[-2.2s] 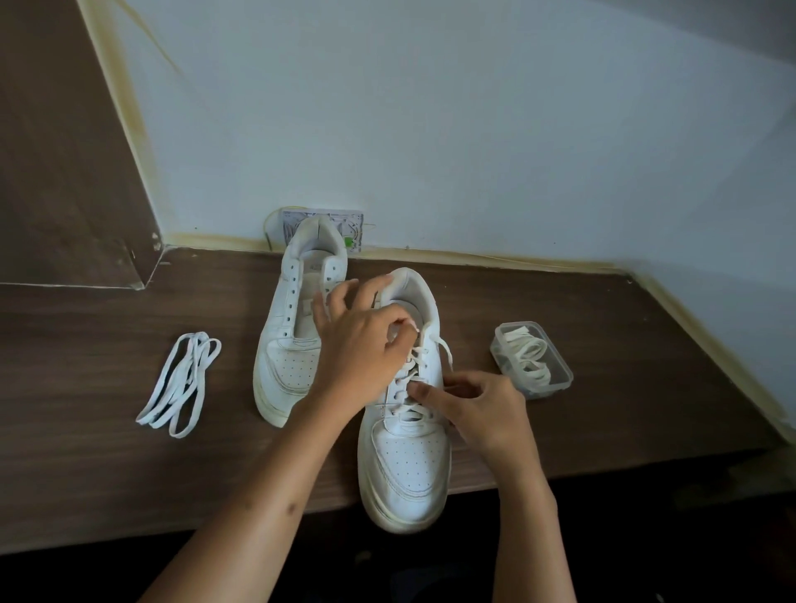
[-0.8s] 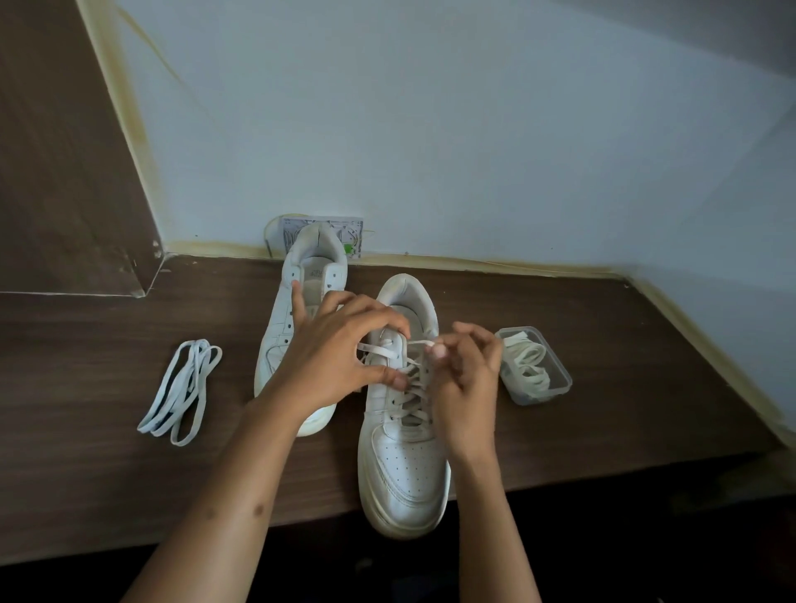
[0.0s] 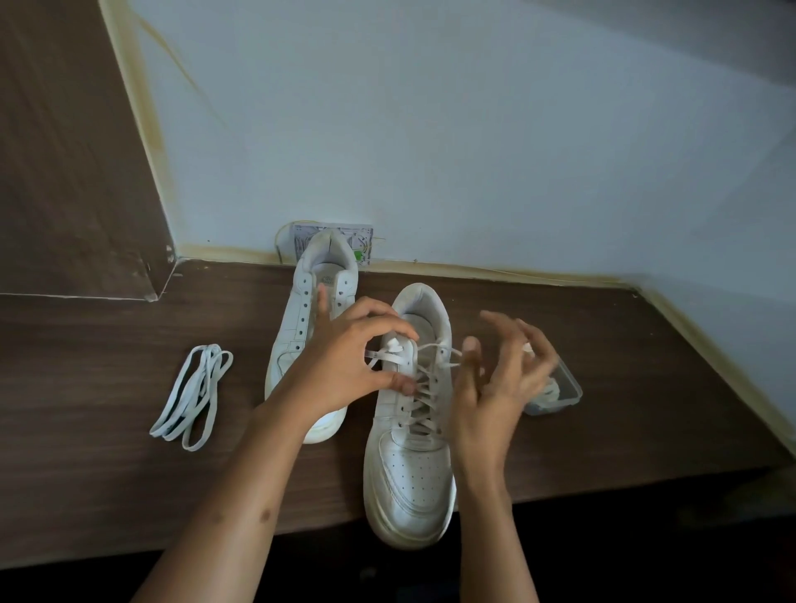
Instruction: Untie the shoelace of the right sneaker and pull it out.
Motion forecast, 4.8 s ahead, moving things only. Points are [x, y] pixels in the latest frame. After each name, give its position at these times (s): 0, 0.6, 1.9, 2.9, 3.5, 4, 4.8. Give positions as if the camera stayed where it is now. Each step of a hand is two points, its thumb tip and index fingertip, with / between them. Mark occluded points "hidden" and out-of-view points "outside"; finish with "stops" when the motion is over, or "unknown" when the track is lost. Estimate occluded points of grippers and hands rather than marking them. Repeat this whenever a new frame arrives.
white sneaker: [412, 425] [413, 426] [417, 423] [416, 422] [416, 422] [417, 421] [410, 409]
white shoelace: [423, 385] [431, 380] [428, 382] [426, 383] [427, 384] [434, 399] [416, 380]
left hand: [423, 389]/[421, 334] [423, 387]/[420, 335] [420, 381]/[414, 333] [416, 377]/[417, 332] [418, 376]/[417, 333] [417, 378]/[412, 338] [393, 327]/[394, 345]
right hand: [469, 342]/[471, 320] [499, 335]/[496, 328] [461, 349]/[457, 351] [447, 343]/[438, 351] [442, 352]/[434, 355] [474, 357]/[484, 380] [413, 391]/[453, 427]

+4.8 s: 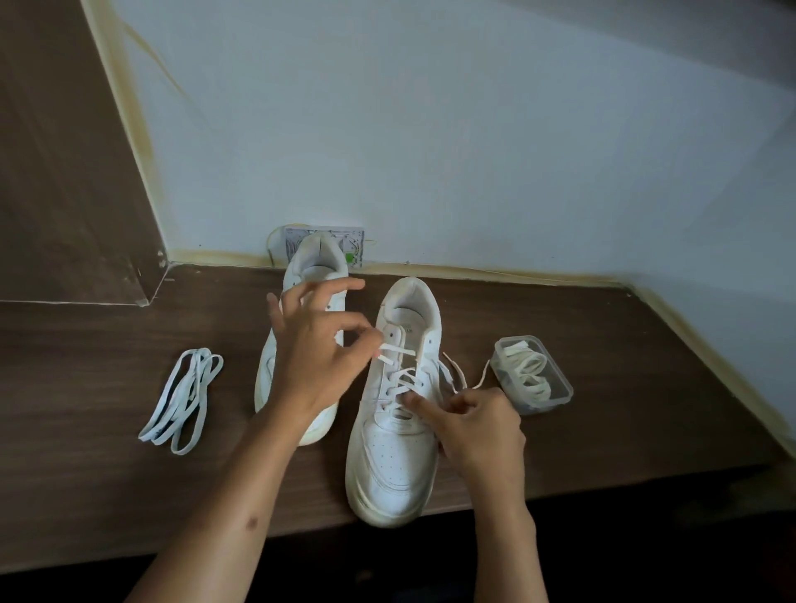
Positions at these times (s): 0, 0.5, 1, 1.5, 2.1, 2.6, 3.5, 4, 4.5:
white sneaker: [398, 410] [401, 406] [412, 401] [400, 405] stops
white shoelace: [403, 380] [420, 376] [430, 366] [395, 364] [401, 368] [393, 365] [402, 381] [404, 381] [383, 365]
left hand: [379, 328]/[381, 346] [398, 362]/[401, 359] [407, 368]/[401, 334] [326, 286]/[341, 297] [363, 308]/[372, 310] [354, 304]/[368, 288] [410, 346]/[414, 359] [420, 366]/[410, 356] [314, 292]/[315, 286]
right hand: [400, 392]/[441, 428] [411, 385]/[440, 364] [414, 385]/[437, 364] [412, 384]/[437, 369] [411, 382]/[437, 371] [411, 383]/[437, 371] [414, 378]/[438, 369] [410, 378]/[432, 368] [407, 379]/[432, 368]

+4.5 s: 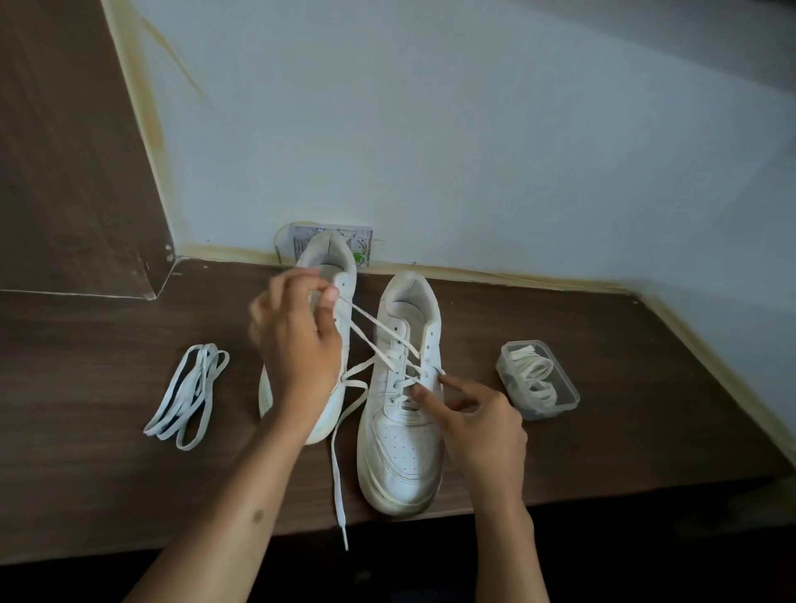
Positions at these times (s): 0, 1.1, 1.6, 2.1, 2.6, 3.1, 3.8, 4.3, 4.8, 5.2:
white shoelace: [391, 366] [402, 381] [385, 378] [409, 373] [414, 374] [387, 371] [412, 372] [418, 374] [413, 374] [406, 383]
left hand: [324, 290]/[324, 284] [411, 349]/[393, 348] [360, 312]/[360, 289] [420, 403]/[413, 328] [419, 402]/[415, 326] [415, 397]/[413, 327] [418, 400]/[415, 325] [419, 402]/[413, 326] [419, 399]/[409, 328] [412, 397]/[403, 328]
right hand: [414, 380]/[439, 370] [414, 380]/[439, 370] [417, 380]/[437, 344] [446, 359]/[441, 360] [477, 347]/[465, 351] [415, 367]/[404, 360] [446, 354]/[439, 352] [489, 366]/[483, 360] [459, 362]/[457, 345] [453, 352]/[449, 352]

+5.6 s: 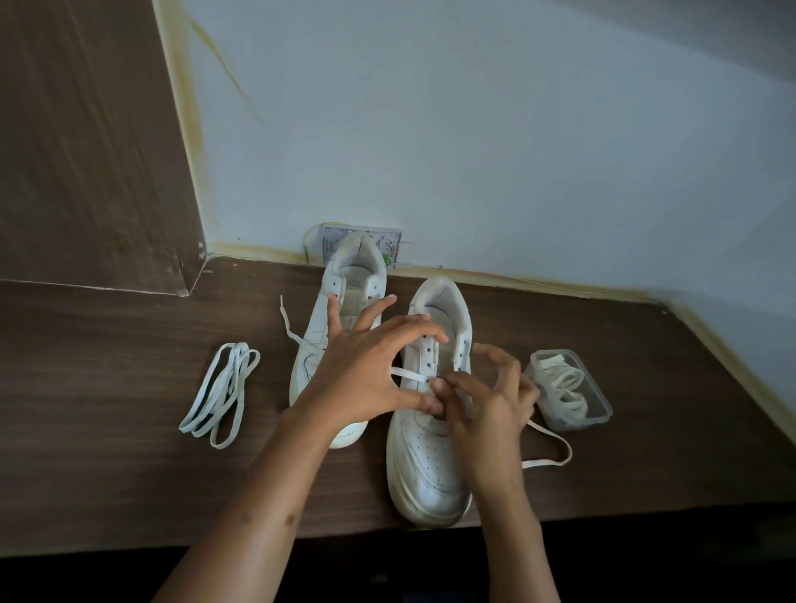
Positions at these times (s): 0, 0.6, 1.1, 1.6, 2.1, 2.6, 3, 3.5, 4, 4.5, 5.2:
white shoelace: [430, 385] [429, 386] [434, 389] [458, 393] [469, 397] [446, 396] [443, 400] [469, 405] [473, 404] [466, 397] [459, 393]
left hand: [450, 407]/[444, 332] [445, 404]/[445, 331] [450, 405]/[446, 330] [453, 410]/[446, 331] [451, 409]/[446, 331] [453, 410]/[448, 332] [448, 410]/[448, 333] [447, 390]/[444, 335] [455, 381]/[450, 389] [436, 380]/[436, 381] [433, 345]/[431, 359]
right hand: [434, 380]/[429, 377] [435, 374]/[430, 377] [443, 370]/[432, 374] [498, 351]/[491, 347] [532, 367]/[523, 365] [447, 372]/[443, 373] [434, 385]/[432, 379] [491, 393]/[503, 403] [443, 407]/[471, 418] [442, 403]/[467, 407] [444, 401]/[466, 408]

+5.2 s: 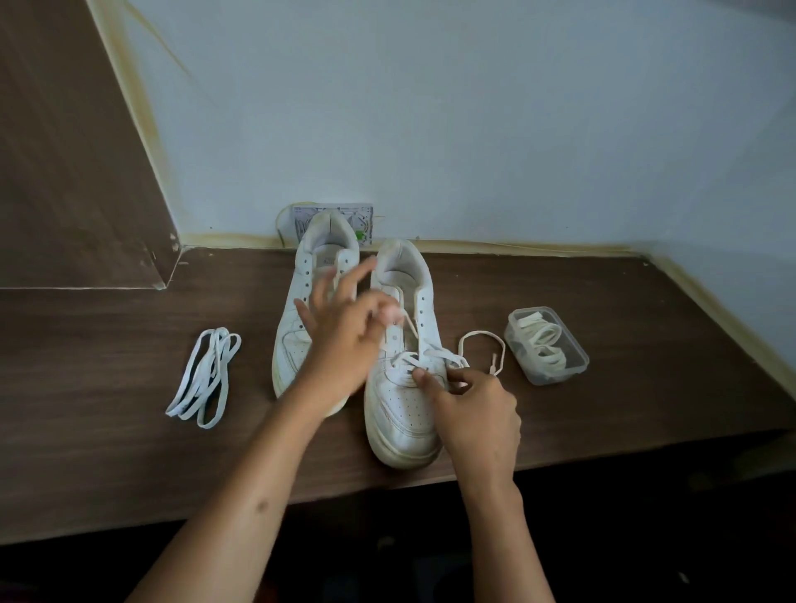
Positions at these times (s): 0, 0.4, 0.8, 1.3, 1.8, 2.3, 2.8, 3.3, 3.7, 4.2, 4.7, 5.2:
white shoelace: [433, 353] [427, 351] [431, 352] [407, 342] [417, 351] [408, 356] [420, 355] [396, 349] [405, 350] [397, 349] stops
left hand: [402, 308]/[402, 323] [400, 325]/[399, 321] [389, 354]/[397, 352] [314, 272]/[320, 272] [392, 315]/[391, 318] [363, 310]/[371, 288] [405, 361]/[400, 357] [376, 319]/[373, 339] [402, 345]/[383, 347] [405, 365]/[392, 346] [353, 304]/[348, 299] [358, 297]/[365, 300]
right hand: [420, 363]/[445, 369] [417, 363]/[439, 370] [417, 363]/[442, 368] [418, 362]/[444, 370] [417, 361]/[442, 369] [416, 362]/[441, 367] [415, 361]/[440, 370] [403, 353]/[431, 366] [390, 359]/[431, 343] [362, 376]/[435, 340] [359, 378]/[426, 348] [360, 376]/[431, 344]

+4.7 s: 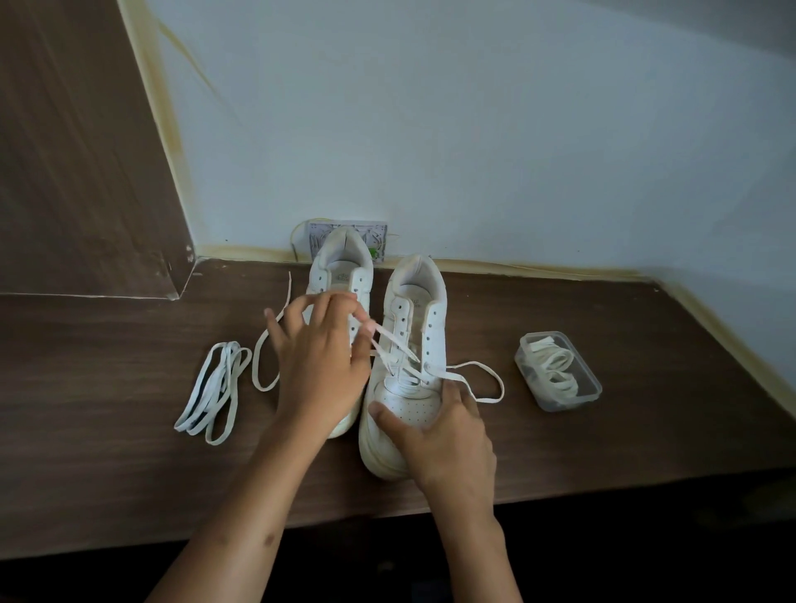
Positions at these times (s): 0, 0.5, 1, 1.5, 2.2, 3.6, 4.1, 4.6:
white shoelace: [408, 363] [409, 367] [410, 371] [392, 353] [394, 358] [403, 366] [396, 369] [424, 363]
left hand: [368, 324]/[362, 318] [373, 318]/[380, 320] [417, 356]/[402, 354] [322, 287]/[321, 289] [344, 297]/[339, 301] [420, 401]/[410, 337] [417, 404]/[410, 324] [420, 405]/[410, 326]
right hand: [371, 400]/[438, 371] [373, 399]/[444, 367] [372, 396]/[445, 364] [376, 399]/[446, 365] [377, 401]/[450, 362] [449, 361]/[450, 353] [469, 350]/[463, 349] [497, 353]/[495, 350]

